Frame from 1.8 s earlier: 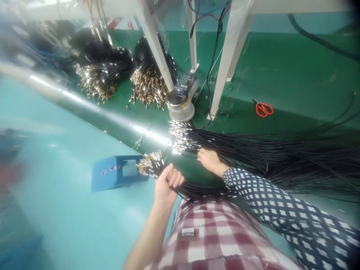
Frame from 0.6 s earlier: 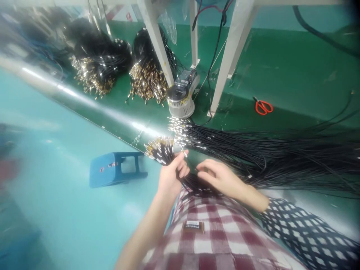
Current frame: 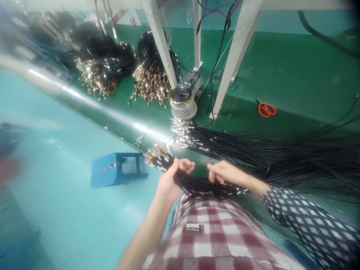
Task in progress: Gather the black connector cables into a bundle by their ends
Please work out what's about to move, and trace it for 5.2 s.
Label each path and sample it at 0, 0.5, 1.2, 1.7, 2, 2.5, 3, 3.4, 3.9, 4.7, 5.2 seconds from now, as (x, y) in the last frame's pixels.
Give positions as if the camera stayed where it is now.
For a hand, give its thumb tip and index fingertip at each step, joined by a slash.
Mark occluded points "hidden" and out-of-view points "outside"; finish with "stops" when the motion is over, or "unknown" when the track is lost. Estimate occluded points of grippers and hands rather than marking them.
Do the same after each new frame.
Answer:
bundle of black connector cables: (187, 184) (189, 185) (195, 181) (194, 183) (193, 184) (193, 184) (195, 184) (192, 187) (189, 183) (197, 182) (195, 181)
black connector cable: hidden (209, 154) (217, 175) (216, 181) (202, 170) (198, 169) hidden hidden hidden hidden hidden
black connector cable: hidden hidden hidden hidden hidden hidden hidden hidden (209, 154) (208, 166) (205, 168)
left hand: (179, 158)/(182, 170) (178, 156)/(177, 172) (195, 153)/(195, 155) (195, 154)/(194, 158) (195, 156)/(196, 153) (198, 158)/(199, 159) (193, 157)/(195, 164) (176, 162)/(178, 168) (182, 156)/(182, 156) (204, 155)/(201, 157) (198, 153)/(199, 151)
right hand: (205, 164)/(209, 176) (211, 155)/(211, 157) (219, 176)/(220, 177) (218, 187)/(220, 189) (202, 171)/(204, 182) (199, 170)/(202, 179) (207, 175)/(209, 182) (237, 166)/(248, 177) (210, 158)/(210, 159) (212, 172)/(210, 171) (207, 170)/(209, 180)

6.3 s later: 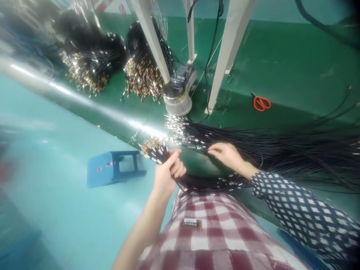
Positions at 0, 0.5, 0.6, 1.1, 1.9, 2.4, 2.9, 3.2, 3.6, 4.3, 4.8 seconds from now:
bundle of black connector cables: (186, 181) (193, 176) (194, 175) (190, 177) (187, 176) (187, 176) (196, 174) (194, 175) (190, 177) (188, 180) (187, 193)
black connector cable: (208, 151) (212, 163) (210, 164) hidden hidden hidden hidden hidden hidden hidden hidden
black connector cable: hidden hidden hidden hidden hidden (203, 146) (211, 159) (213, 156) (191, 153) (191, 158) hidden
left hand: (179, 154)/(181, 154) (193, 148)/(195, 146) (194, 146)/(195, 148) (189, 147)/(192, 149) (185, 149)/(187, 154) (186, 148)/(185, 153) (207, 151)/(206, 151) (199, 150)/(199, 151) (192, 152)/(194, 149) (191, 153)/(194, 154) (178, 170)/(175, 188)
right hand: (209, 152)/(208, 153) (213, 165)/(215, 171) (211, 166)/(212, 171) (219, 161)/(218, 160) (188, 159)/(188, 169) (204, 145)/(204, 148) (212, 161)/(210, 162) (220, 163)/(217, 160) (195, 153)/(196, 165) (186, 159)/(194, 173) (192, 167)/(194, 164)

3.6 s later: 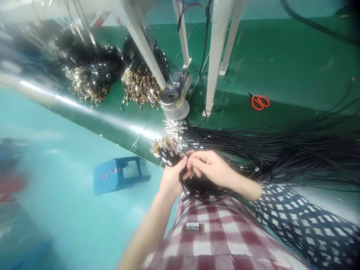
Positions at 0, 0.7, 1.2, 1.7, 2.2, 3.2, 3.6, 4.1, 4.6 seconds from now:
bundle of black connector cables: (189, 183) (187, 185) (186, 199) (184, 188) (186, 187) (184, 186) (184, 185) (185, 185) (187, 186)
black connector cable: hidden hidden (190, 168) (209, 163) (200, 172) hidden hidden hidden hidden
black connector cable: hidden hidden hidden hidden hidden hidden (194, 152) (201, 159) (196, 171)
left hand: (190, 158)/(192, 154) (189, 158)/(192, 159) (176, 177)/(174, 195) (181, 160)/(182, 155) (185, 159)/(189, 160) (176, 159)/(172, 175) (175, 158)/(173, 173) (180, 159)/(180, 156) (185, 158)/(187, 160)
right hand: (192, 159)/(194, 171) (184, 165)/(193, 178) (193, 171)/(195, 168) (210, 172)/(214, 173) (201, 172)/(205, 174) (198, 157)/(201, 156) (194, 156)/(196, 154) (203, 161)/(200, 162) (198, 171)/(200, 175)

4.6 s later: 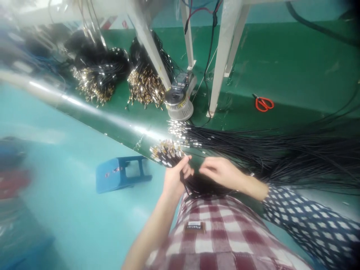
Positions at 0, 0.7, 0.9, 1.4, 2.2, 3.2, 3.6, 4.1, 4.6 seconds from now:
bundle of black connector cables: (191, 184) (189, 182) (188, 183) (184, 188) (191, 184) (187, 179) (186, 184) (189, 186) (204, 183)
black connector cable: hidden hidden hidden (189, 150) (196, 165) hidden hidden hidden hidden
black connector cable: hidden hidden hidden hidden hidden hidden (207, 146) (209, 148) (219, 158)
left hand: (189, 156)/(191, 158) (187, 155)/(191, 154) (188, 157)/(192, 156) (178, 165)/(180, 172) (197, 159)/(193, 164) (187, 158)/(187, 166) (182, 158)/(178, 172) (185, 159)/(179, 173) (211, 154)/(208, 148)
right hand: (202, 169)/(203, 174) (194, 164)/(199, 175) (192, 167)/(198, 178) (189, 154)/(191, 154) (198, 170)/(202, 174) (196, 157)/(200, 167) (206, 148)/(207, 148) (211, 149)/(210, 148) (221, 164)/(223, 166)

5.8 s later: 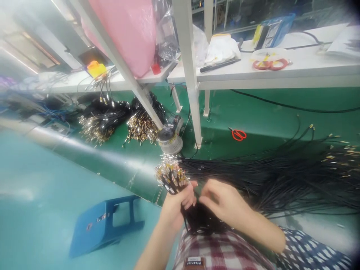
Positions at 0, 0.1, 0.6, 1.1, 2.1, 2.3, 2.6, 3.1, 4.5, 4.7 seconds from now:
bundle of black connector cables: (191, 214) (190, 214) (188, 215) (182, 218) (177, 224) (175, 224) (181, 211) (185, 221) (179, 219) (181, 219)
black connector cable: (200, 197) (213, 203) (193, 197) (190, 198) hidden hidden hidden hidden hidden hidden
black connector cable: hidden hidden hidden hidden (192, 178) (195, 182) (212, 202) (190, 197) hidden hidden
left hand: (193, 185)/(195, 185) (190, 184)/(193, 184) (189, 187)/(192, 183) (181, 190)/(186, 188) (169, 199)/(170, 211) (167, 198)/(166, 212) (177, 183)/(178, 182) (188, 191)/(189, 193) (174, 191)/(172, 203) (176, 191)/(178, 188)
right hand: (205, 198)/(208, 203) (214, 205)/(216, 207) (195, 196)/(197, 203) (192, 196)/(199, 204) (195, 184)/(194, 184) (196, 184)/(198, 186) (218, 210)/(223, 215) (186, 198)/(192, 206) (198, 183)/(198, 182) (198, 182)/(200, 184)

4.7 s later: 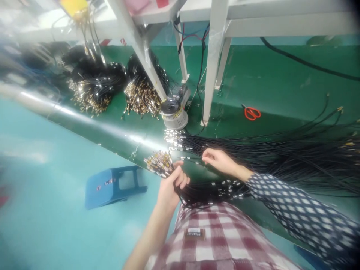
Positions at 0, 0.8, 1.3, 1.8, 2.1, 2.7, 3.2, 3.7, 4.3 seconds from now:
bundle of black connector cables: (187, 194) (193, 199) (190, 196) (186, 193) (186, 193) (190, 195) (186, 194) (191, 191) (190, 190)
black connector cable: (202, 159) (201, 185) (193, 178) hidden hidden hidden hidden hidden hidden
black connector cable: hidden hidden hidden (197, 162) (204, 166) (193, 177) hidden hidden hidden
black connector cable: hidden hidden hidden hidden hidden hidden (196, 159) (209, 179) (203, 176)
left hand: (181, 167)/(183, 165) (193, 170)/(197, 168) (189, 169)/(192, 167) (177, 169)/(178, 181) (182, 167)/(183, 167) (188, 166)/(192, 167) (179, 170)/(181, 178) (193, 164)/(192, 165) (191, 162)/(191, 164)
right hand: (203, 160)/(204, 162) (204, 188)/(208, 191) (193, 179)/(198, 190) (196, 167)/(198, 166) (203, 166)/(206, 170) (199, 179)/(200, 181) (197, 162)/(197, 161) (206, 179)/(209, 182) (209, 179)/(208, 176)

